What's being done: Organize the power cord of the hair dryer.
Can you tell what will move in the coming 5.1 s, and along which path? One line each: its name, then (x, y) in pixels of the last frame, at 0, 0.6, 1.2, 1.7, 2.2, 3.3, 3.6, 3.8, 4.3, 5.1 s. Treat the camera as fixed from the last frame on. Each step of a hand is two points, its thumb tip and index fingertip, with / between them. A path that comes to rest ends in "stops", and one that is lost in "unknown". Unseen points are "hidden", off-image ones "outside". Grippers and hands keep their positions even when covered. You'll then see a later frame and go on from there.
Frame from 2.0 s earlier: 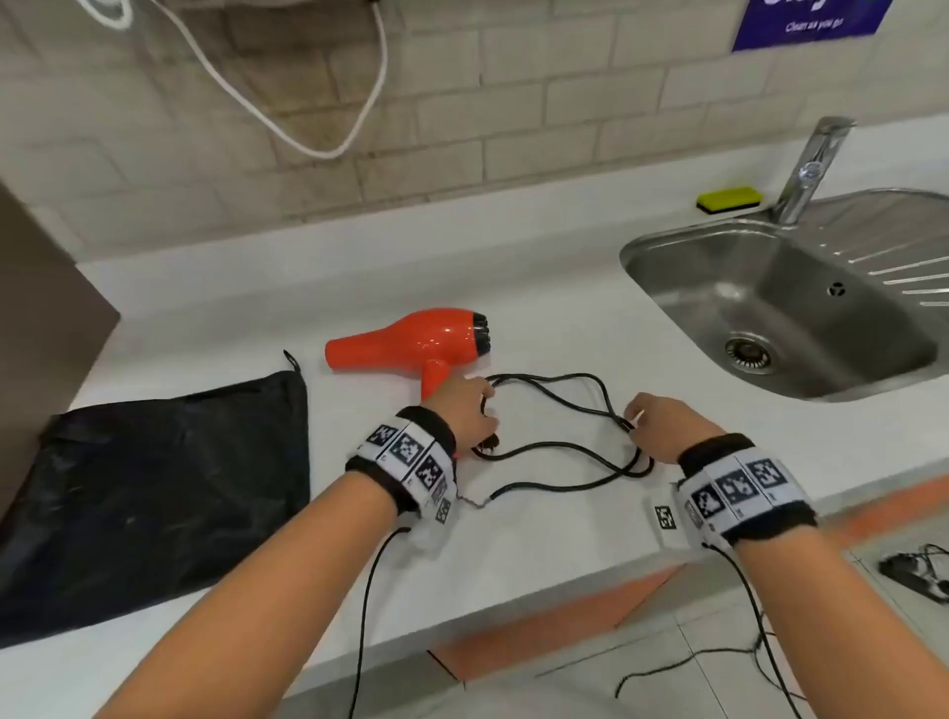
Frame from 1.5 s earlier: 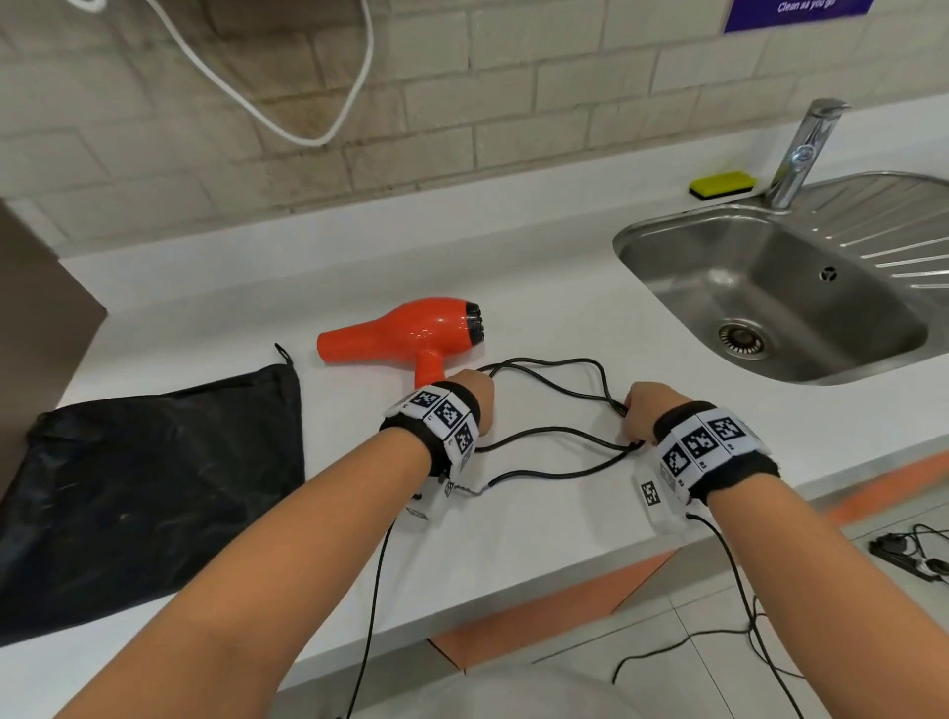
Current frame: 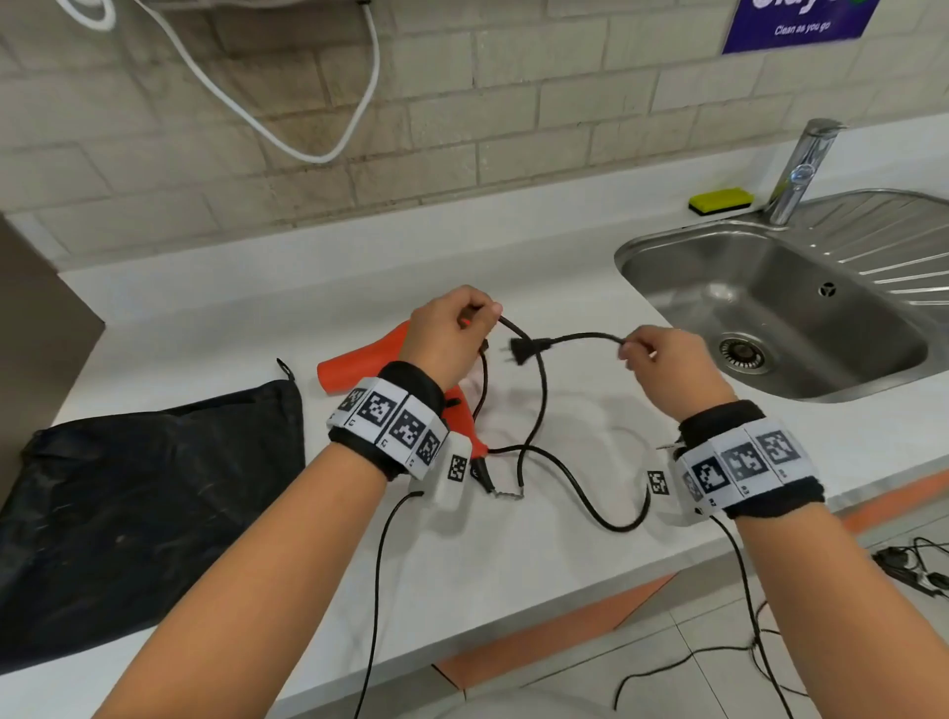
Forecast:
orange hair dryer: (397, 356) (397, 356) (397, 356) (397, 356) (397, 356) (397, 356) (397, 356) (397, 356) (422, 363) (412, 383)
black power cord with plug: (541, 408) (589, 420) (561, 433) (517, 430) (525, 424) (554, 359) (562, 413) (564, 416) (570, 380) (476, 385)
left hand: (495, 300)/(496, 310) (581, 309)/(590, 313) (470, 300)/(483, 282) (431, 287)/(443, 268) (457, 293)/(457, 255) (496, 375)/(512, 361) (510, 427)/(522, 418) (526, 422)/(539, 412) (450, 461)/(480, 446) (459, 321)/(466, 307)
right hand: (632, 342)/(617, 352) (579, 356)/(582, 368) (604, 410)/(613, 394) (567, 384)/(557, 362) (575, 390)/(584, 384) (535, 373)/(523, 358) (546, 390)/(537, 388) (533, 435)/(528, 431) (530, 409)/(527, 406) (503, 324)/(503, 315)

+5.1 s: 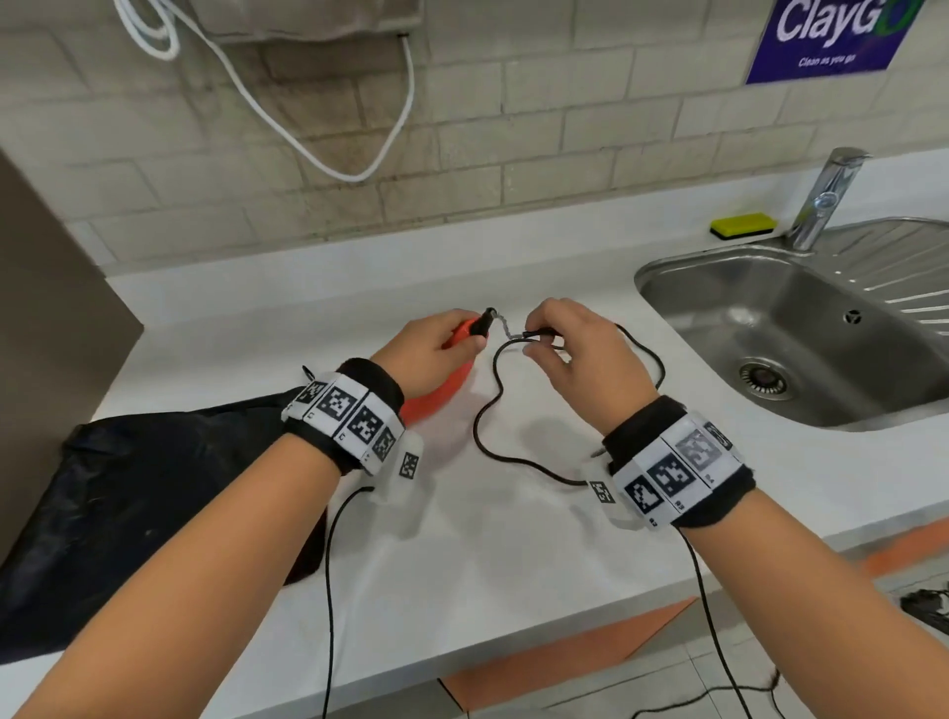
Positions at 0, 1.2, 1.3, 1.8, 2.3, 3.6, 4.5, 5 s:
orange hair dryer: (439, 391) (393, 354) (396, 352) (398, 385) (403, 367) (406, 378) (398, 340) (400, 361)
black power cord with plug: (497, 397) (467, 398) (465, 395) (471, 370) (459, 364) (440, 266) (441, 242) (433, 253)
left hand: (482, 335)/(488, 322) (426, 160)/(454, 231) (428, 168)/(445, 222) (383, 182)/(422, 178) (420, 156)/(473, 197) (379, 178)/(430, 191) (416, 142)/(444, 249) (427, 188)/(447, 227)
right hand: (525, 339)/(525, 330) (430, 191)/(433, 182) (423, 178)/(453, 189) (472, 314)/(456, 305) (430, 260)/(415, 242) (456, 312)/(442, 301) (407, 210)/(441, 203) (441, 216)/(433, 225)

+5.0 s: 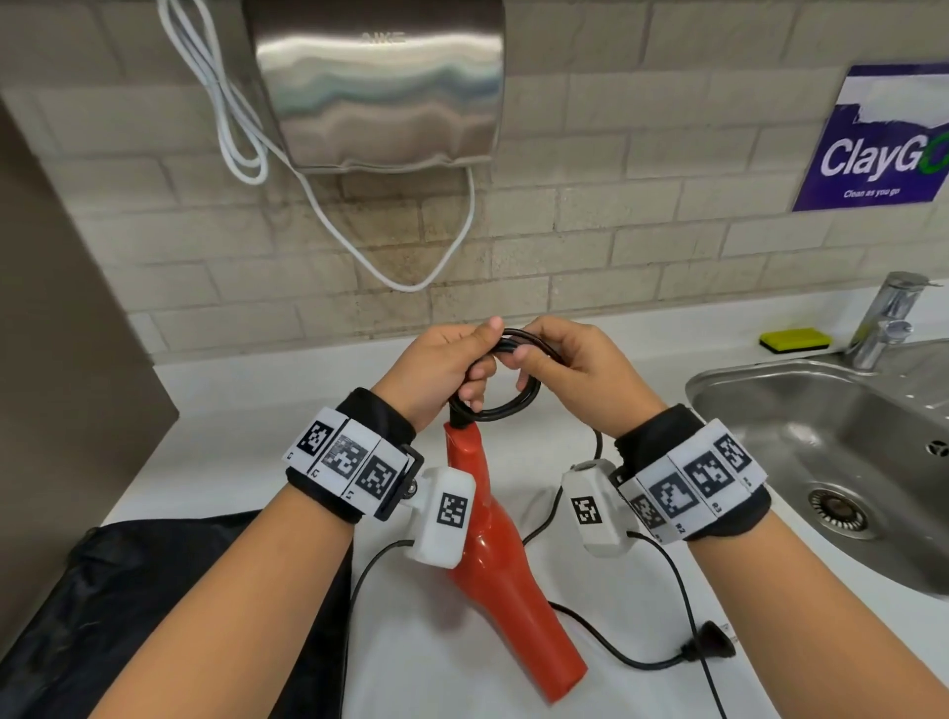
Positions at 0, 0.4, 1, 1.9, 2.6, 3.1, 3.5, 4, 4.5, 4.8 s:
black power cord with plug: (501, 385) (504, 375) (519, 383) (540, 396) (550, 381) (545, 369) (535, 364) (523, 361) (519, 368) (511, 361)
left hand: (499, 318)/(521, 363) (491, 304)/(517, 363) (483, 310)/(497, 364) (513, 324)/(514, 377) (514, 317)/(520, 371) (523, 332)/(539, 368) (493, 309)/(517, 343) (458, 298)/(488, 324) (476, 302)/(504, 335) (460, 305)/(487, 338)
right hand: (511, 347)/(504, 357) (527, 328)/(504, 330) (569, 400)/(559, 389) (659, 617)/(660, 629) (547, 389)/(584, 385) (532, 365)/(536, 345) (527, 389)/(521, 372) (572, 464)/(557, 475) (474, 419)/(456, 390) (547, 405)/(540, 406)

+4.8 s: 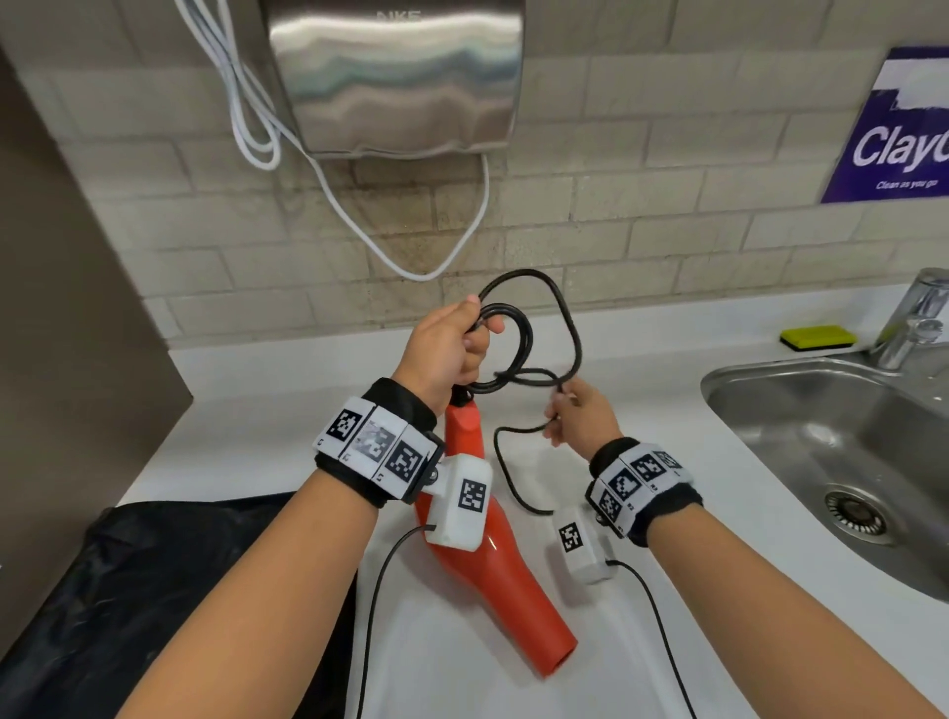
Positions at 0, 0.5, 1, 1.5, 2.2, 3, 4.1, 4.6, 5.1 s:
black power cord with plug: (522, 353) (514, 353) (507, 362) (510, 369) (503, 375) (513, 360) (511, 359) (517, 360) (519, 360)
left hand: (471, 295)/(498, 329) (476, 295)/(502, 332) (482, 298)/(500, 339) (506, 311)/(515, 347) (512, 319)/(496, 361) (519, 323)/(524, 343) (514, 298)/(522, 324) (506, 288)/(515, 311) (500, 288)/(518, 321)
right hand: (558, 399)/(551, 399) (506, 412)/(489, 371) (559, 391)/(518, 347) (507, 338)/(542, 328) (535, 309)/(526, 325) (549, 281)/(541, 299) (516, 363)/(508, 339) (581, 500)/(576, 493) (567, 473)/(564, 482)

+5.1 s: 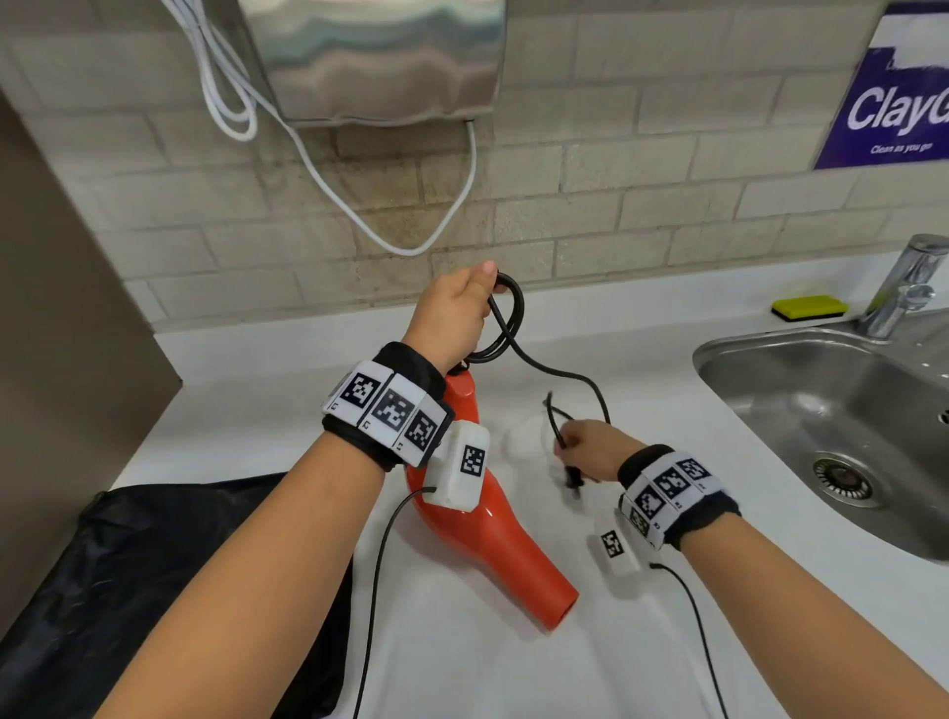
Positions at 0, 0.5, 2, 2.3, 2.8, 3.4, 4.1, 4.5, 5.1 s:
black power cord with plug: (509, 334) (526, 328) (504, 357) (494, 342) (496, 338) (493, 334) (490, 335) (486, 337) (501, 339)
left hand: (487, 259)/(506, 292) (478, 252)/(500, 292) (479, 258)/(490, 299) (488, 261)/(493, 304) (455, 257)/(453, 298) (475, 262)/(477, 306) (494, 281)/(498, 297) (498, 295)/(508, 295) (517, 303)/(531, 309)
right hand: (559, 445)/(556, 455) (533, 340)/(547, 327) (504, 382)/(483, 344) (507, 355)/(493, 360) (591, 428)/(579, 405) (564, 378)/(556, 391) (492, 365)/(479, 373) (517, 336)/(501, 344) (533, 272)/(521, 281)

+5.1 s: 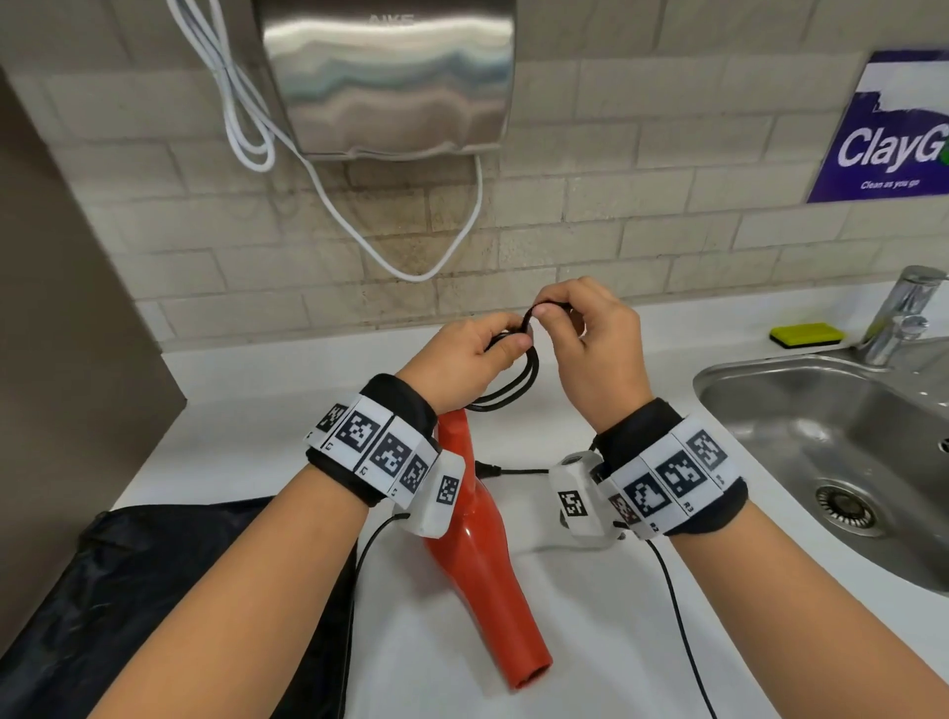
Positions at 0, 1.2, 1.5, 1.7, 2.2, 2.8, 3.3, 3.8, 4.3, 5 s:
orange hair dryer: (474, 551) (446, 537) (447, 537) (448, 534) (446, 534) (448, 540) stops
black power cord with plug: (509, 366) (501, 353) (503, 355) (507, 356) (510, 352) (511, 370) (482, 368) (482, 379) (473, 379) (479, 356)
left hand: (524, 331)/(537, 337) (474, 301)/(490, 306) (474, 298)/(491, 303) (481, 302)/(498, 307) (484, 305)/(501, 302) (508, 323)/(531, 307) (481, 314)/(500, 288) (473, 315)/(491, 294) (469, 307)/(492, 300) (451, 295)/(473, 310)
right hand: (540, 302)/(529, 310) (533, 490)/(515, 470) (527, 468)/(521, 470) (543, 393)/(529, 395) (559, 349)/(538, 341) (502, 345)/(486, 315) (552, 375)/(543, 383) (526, 427)/(507, 404) (503, 374)/(493, 377) (602, 473)/(605, 480)

